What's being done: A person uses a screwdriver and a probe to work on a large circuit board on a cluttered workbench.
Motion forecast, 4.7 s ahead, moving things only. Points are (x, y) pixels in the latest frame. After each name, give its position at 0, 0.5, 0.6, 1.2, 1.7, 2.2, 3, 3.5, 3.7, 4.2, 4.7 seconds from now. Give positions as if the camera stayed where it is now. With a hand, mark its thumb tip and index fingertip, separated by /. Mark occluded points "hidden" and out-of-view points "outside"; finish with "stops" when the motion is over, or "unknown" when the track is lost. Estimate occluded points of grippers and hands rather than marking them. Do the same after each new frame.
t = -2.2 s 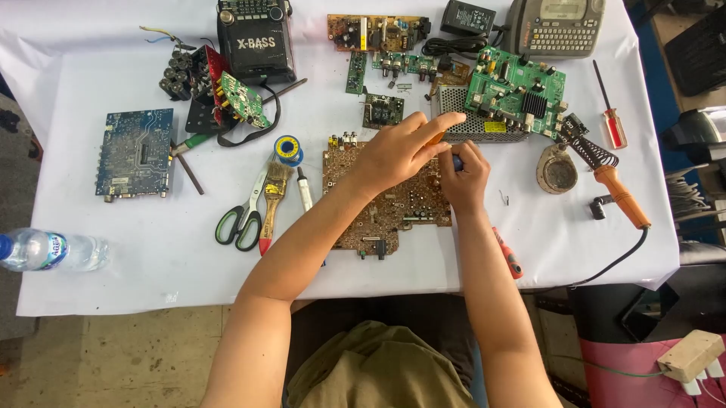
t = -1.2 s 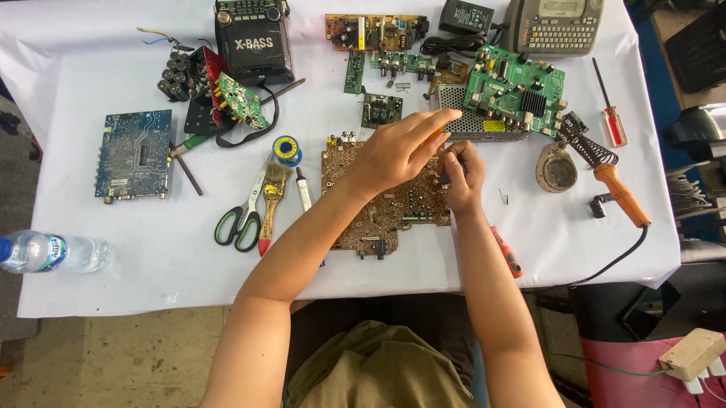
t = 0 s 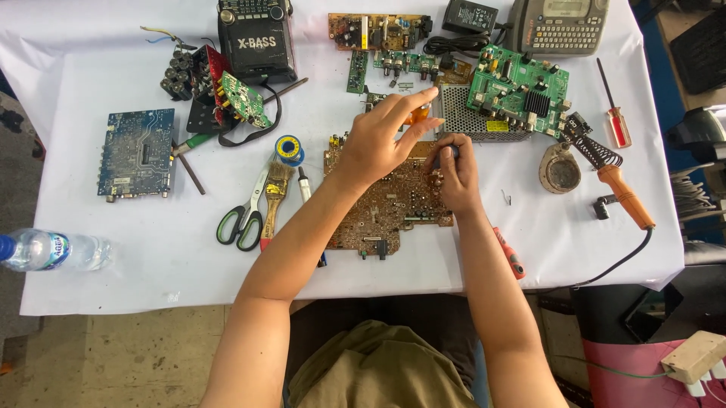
orange-handled screwdriver: (413, 119) (403, 115) (403, 113) (417, 128) (416, 124) (387, 113) (377, 120) (377, 121) (377, 123) (370, 125) (367, 124)
blue-handled probe tool: (444, 158) (434, 158) (434, 159) (429, 165) (436, 166) (432, 167) (435, 165) (435, 162) (432, 158) (429, 159) (425, 157)
left hand: (436, 125)/(436, 93) (427, 118)/(428, 87) (426, 118)/(427, 87) (442, 138)/(444, 107) (437, 134)/(440, 105) (415, 115)/(414, 84) (408, 122)/(399, 99) (403, 122)/(400, 107) (393, 117)/(392, 115) (386, 121)/(385, 113) (384, 121)/(373, 123)
right hand: (448, 149)/(438, 146) (432, 156)/(423, 154) (433, 157)/(424, 154) (419, 163)/(419, 151) (422, 159)/(418, 159) (418, 161)/(421, 156) (422, 158)/(425, 160) (438, 162)/(426, 146) (420, 157)/(423, 145) (418, 159)/(424, 149) (412, 161)/(421, 142)

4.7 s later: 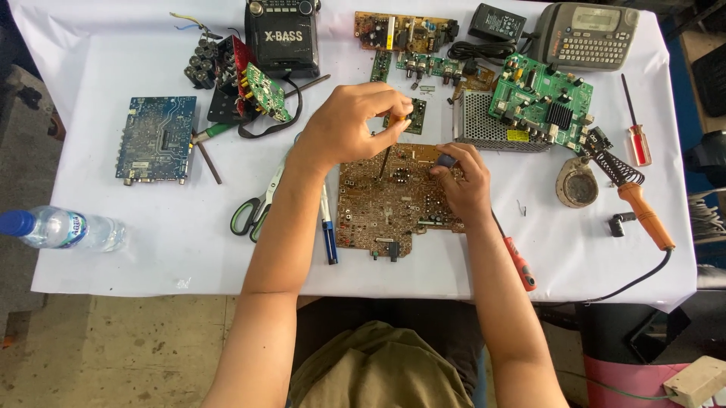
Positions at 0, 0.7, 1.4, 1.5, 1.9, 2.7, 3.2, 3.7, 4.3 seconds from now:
left hand: (410, 124)/(398, 125) (430, 132)/(411, 128) (414, 126)/(392, 129) (417, 128)/(392, 124) (414, 115)/(393, 119) (418, 124)/(392, 125) (412, 120)/(391, 127) (420, 135)/(392, 124) (415, 129)/(390, 127)
right hand: (431, 165)/(440, 146) (450, 160)/(436, 144) (442, 164)/(433, 142) (434, 164)/(433, 145) (435, 163)/(443, 145) (435, 163)/(437, 144) (442, 159)/(441, 142) (438, 163)/(439, 145) (442, 163)/(455, 154)

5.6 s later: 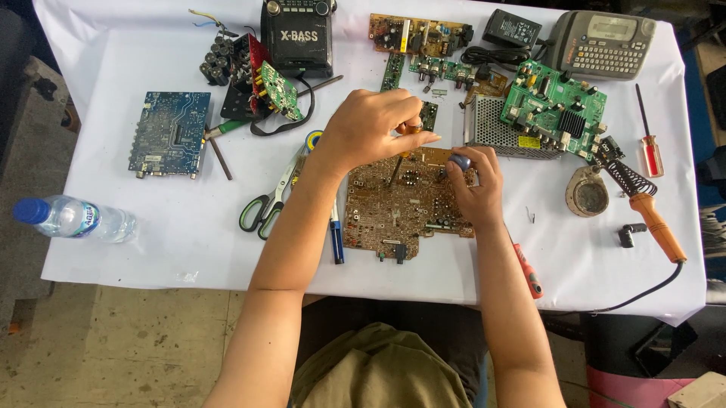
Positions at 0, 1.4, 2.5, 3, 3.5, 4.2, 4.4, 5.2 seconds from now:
blue-handled probe tool: (458, 163) (460, 164) (463, 166) (462, 166) (464, 166) (461, 168) (461, 169) (437, 191)
right hand: (451, 160)/(458, 149) (453, 164)/(466, 151) (450, 164)/(463, 147) (452, 162)/(462, 147) (453, 163)/(462, 147) (447, 167)/(459, 147) (449, 167)/(461, 148) (421, 197)/(424, 183)

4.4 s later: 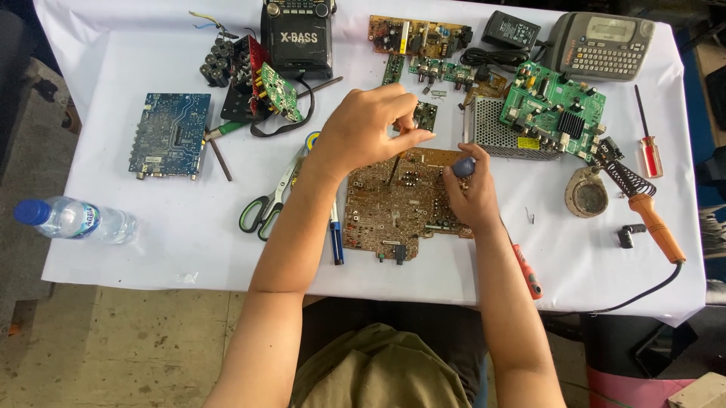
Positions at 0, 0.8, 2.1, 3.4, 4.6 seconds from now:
blue-handled probe tool: (462, 169) (438, 191) (443, 195) (454, 193) (440, 195)
left hand: (426, 133)/(405, 132) (424, 136)/(404, 135) (410, 129)/(449, 119) (432, 136)/(428, 134) (438, 143)/(449, 132)
right hand: (449, 167)/(461, 148) (421, 197)/(424, 184) (429, 206)/(430, 202) (432, 190)/(428, 186) (428, 202)/(425, 192)

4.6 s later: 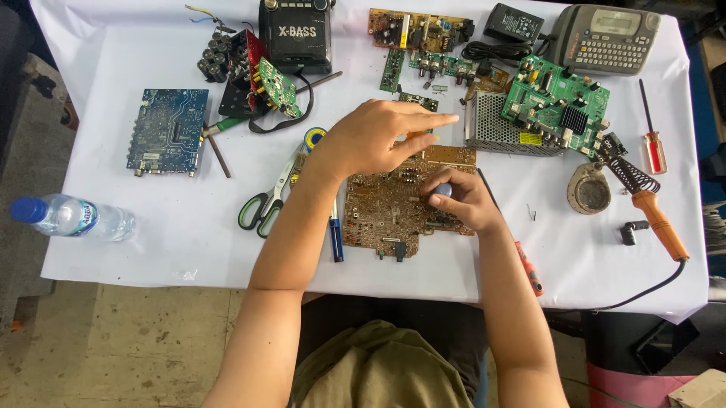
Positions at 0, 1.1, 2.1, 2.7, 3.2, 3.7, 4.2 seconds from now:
orange-handled screwdriver: (415, 135) (420, 159) (402, 166) (401, 169) (402, 172) stops
left hand: (440, 140)/(452, 128) (440, 167)/(406, 175) (417, 176)/(390, 182) (414, 180)/(388, 186) (415, 185)/(389, 189) (416, 186)/(398, 196) (414, 188)/(407, 197)
right hand: (430, 199)/(426, 189) (431, 188)/(438, 192) (409, 210)/(416, 191) (409, 206)/(417, 189) (412, 204)/(420, 191) stops

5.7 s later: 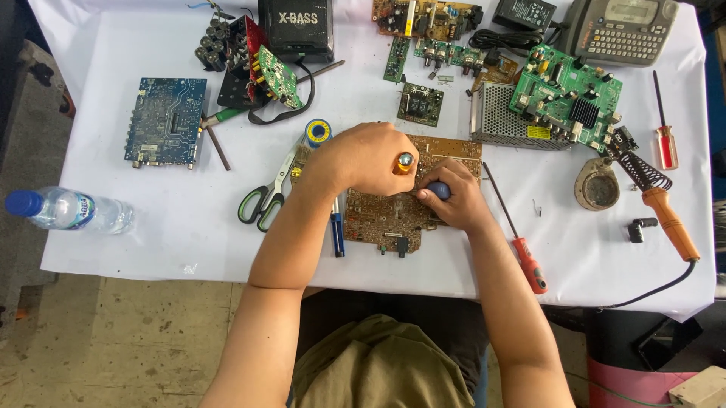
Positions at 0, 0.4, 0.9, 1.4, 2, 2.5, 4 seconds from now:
orange-handled screwdriver: (403, 164) (402, 165) (402, 164) (403, 160) (371, 146) (365, 161) (326, 167)
blue-handled probe tool: (434, 190) (433, 192) (427, 192) (429, 188) (446, 183) (441, 132) (406, 140)
left hand: (413, 177)/(390, 184) (412, 176)/(389, 183) (410, 176)/(390, 183) (416, 168)/(399, 172) (388, 144)/(387, 153) (386, 156)/(376, 164) (346, 153)/(345, 169)
right hand: (415, 191)/(421, 185) (414, 195)/(419, 186) (410, 206)/(415, 185) (414, 199)/(417, 183) (426, 183)/(441, 173) (434, 139)/(441, 126) (395, 143)/(404, 133)

